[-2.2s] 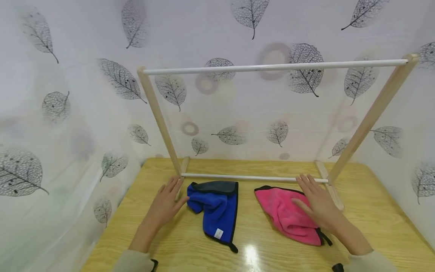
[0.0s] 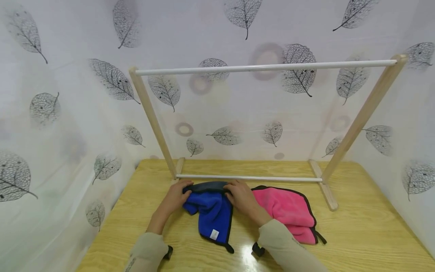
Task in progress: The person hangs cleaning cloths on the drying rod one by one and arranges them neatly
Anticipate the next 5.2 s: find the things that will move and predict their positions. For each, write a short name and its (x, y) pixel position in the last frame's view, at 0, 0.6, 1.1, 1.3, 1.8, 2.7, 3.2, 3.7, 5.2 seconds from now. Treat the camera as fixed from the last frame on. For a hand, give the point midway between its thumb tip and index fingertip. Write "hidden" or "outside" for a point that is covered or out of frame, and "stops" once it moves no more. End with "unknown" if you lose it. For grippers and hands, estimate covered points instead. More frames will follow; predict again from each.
blue cleaning cloth: (212, 209) (213, 209) (215, 208) (215, 206) (218, 207) (228, 208) (228, 207) (231, 204) (222, 177)
left hand: (191, 188) (193, 188) (194, 184) (195, 182) (196, 183) (190, 189) (183, 185) (179, 179) (163, 155)
right hand: (224, 191) (227, 186) (229, 180) (228, 179) (235, 177) (245, 176) (248, 175) (253, 173) (261, 150)

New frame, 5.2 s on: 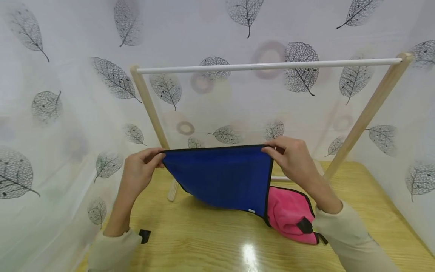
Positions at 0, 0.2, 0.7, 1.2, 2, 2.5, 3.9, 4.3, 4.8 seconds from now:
blue cleaning cloth: (223, 177) (223, 174) (221, 168) (220, 158) (216, 141) (213, 122) (200, 89) stops
left hand: (164, 154) (162, 150) (161, 143) (161, 131) (155, 109) (152, 83) (136, 46) (137, 41) (141, 47)
right hand: (262, 149) (262, 147) (262, 139) (263, 129) (263, 109) (264, 84) (254, 45) (255, 40) (255, 41)

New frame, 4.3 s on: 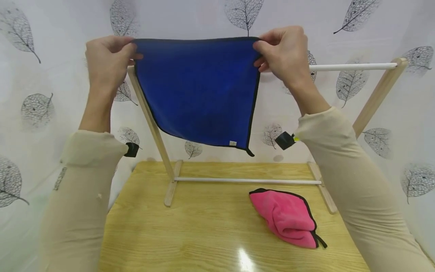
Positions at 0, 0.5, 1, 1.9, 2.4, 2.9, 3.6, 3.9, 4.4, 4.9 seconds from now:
left hand: (134, 42) (138, 49) (141, 52) (147, 68) (147, 68) (143, 66) (142, 66) (145, 70) (141, 67) (143, 65)
right hand: (255, 43) (255, 44) (254, 43) (248, 68) (249, 67) stops

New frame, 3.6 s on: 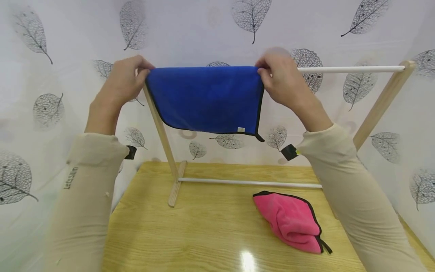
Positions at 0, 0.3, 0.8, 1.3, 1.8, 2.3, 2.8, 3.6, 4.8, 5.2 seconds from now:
left hand: (150, 68) (152, 72) (149, 68) (150, 67) (149, 72) (148, 70) (147, 69) (149, 71) (138, 73) (152, 102)
right hand: (259, 68) (259, 71) (258, 70) (257, 68) (255, 70) (256, 70) (257, 68) (257, 71) (286, 78) (293, 104)

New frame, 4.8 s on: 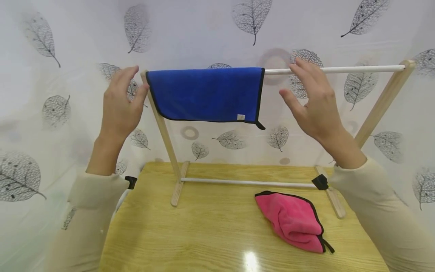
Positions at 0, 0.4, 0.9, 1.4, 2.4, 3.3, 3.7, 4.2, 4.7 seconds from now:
left hand: (142, 75) (156, 102) (176, 137) (195, 164) (221, 187) (246, 192) (253, 193) (256, 191) (258, 193)
right hand: (286, 78) (292, 104) (291, 141) (293, 168) (305, 193) (308, 199) (310, 200) (309, 201) (306, 202)

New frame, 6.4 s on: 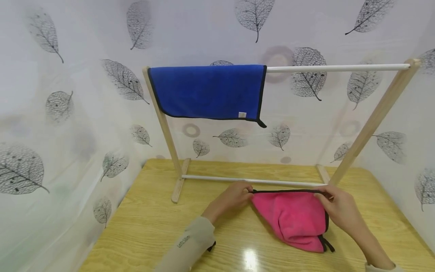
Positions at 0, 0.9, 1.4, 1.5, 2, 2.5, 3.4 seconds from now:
pink cleaning cloth: (296, 217) (288, 213) (288, 212) (288, 210) (286, 207) (286, 202) (293, 189)
left hand: (253, 195) (247, 192) (242, 192) (241, 190) (238, 187) (234, 182) (235, 156)
right hand: (313, 194) (325, 192) (330, 192) (332, 191) (339, 191) (344, 190) (362, 176)

